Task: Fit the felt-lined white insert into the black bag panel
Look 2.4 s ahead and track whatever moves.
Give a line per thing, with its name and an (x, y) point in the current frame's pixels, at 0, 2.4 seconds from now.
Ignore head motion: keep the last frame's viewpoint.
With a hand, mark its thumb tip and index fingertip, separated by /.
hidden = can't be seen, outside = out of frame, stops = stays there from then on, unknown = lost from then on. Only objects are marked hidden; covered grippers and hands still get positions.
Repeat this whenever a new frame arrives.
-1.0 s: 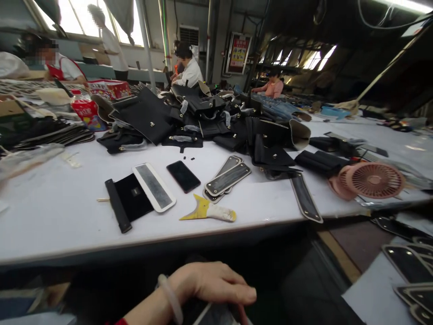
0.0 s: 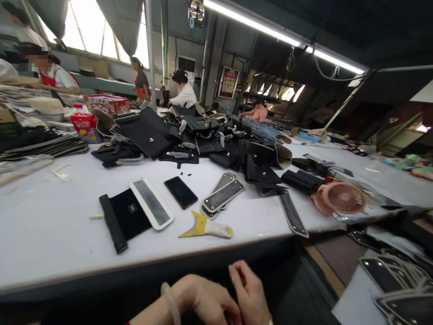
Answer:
yellow forked scraper tool: (206, 227) outside
right hand: (231, 255)/(230, 265) outside

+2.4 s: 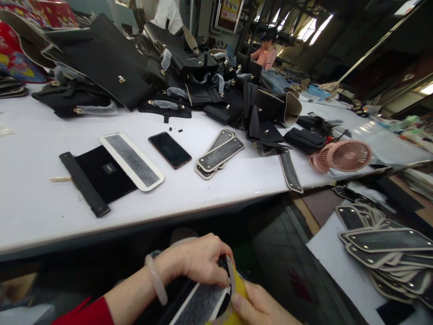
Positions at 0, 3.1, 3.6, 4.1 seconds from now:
black bag panel with felt-lined white insert: (200, 302) outside (210, 305) (215, 282)
yellow forked scraper tool: (233, 298) hidden (250, 245) (232, 247)
left hand: (225, 286)/(234, 276) (218, 271)/(217, 273) unknown

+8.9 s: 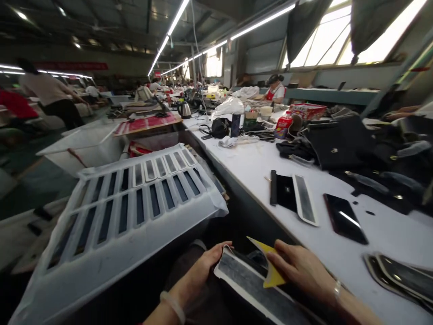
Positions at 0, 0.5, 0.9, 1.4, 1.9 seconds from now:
black bag panel with felt-lined white insert: (257, 289) (238, 270) (235, 271) stops
yellow forked scraper tool: (272, 262) (236, 239) (230, 235) (231, 236) (234, 239)
left hand: (223, 249)/(232, 247) (222, 247)/(233, 255) (222, 250)/(218, 239) (222, 249)/(227, 249) (222, 248)/(227, 255)
right hand: (267, 251)/(280, 266) (220, 230)/(232, 235) (214, 235)/(225, 235) (214, 236)/(225, 238) (217, 235)/(228, 240)

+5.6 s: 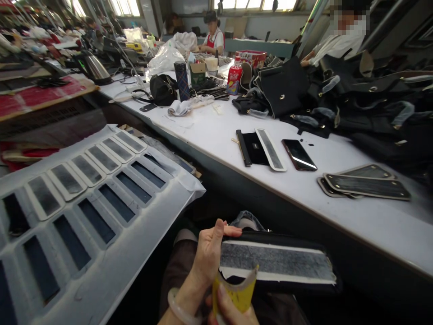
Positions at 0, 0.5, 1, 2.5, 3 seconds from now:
black bag panel with felt-lined white insert: (274, 264) (281, 261) (264, 260) (278, 264) (283, 267)
yellow forked scraper tool: hidden (239, 290) (331, 271) (317, 177) (317, 177)
left hand: (220, 217)/(241, 237) (230, 218)/(240, 233) (205, 252)/(210, 232) (217, 256)/(220, 235) (233, 239)/(235, 236)

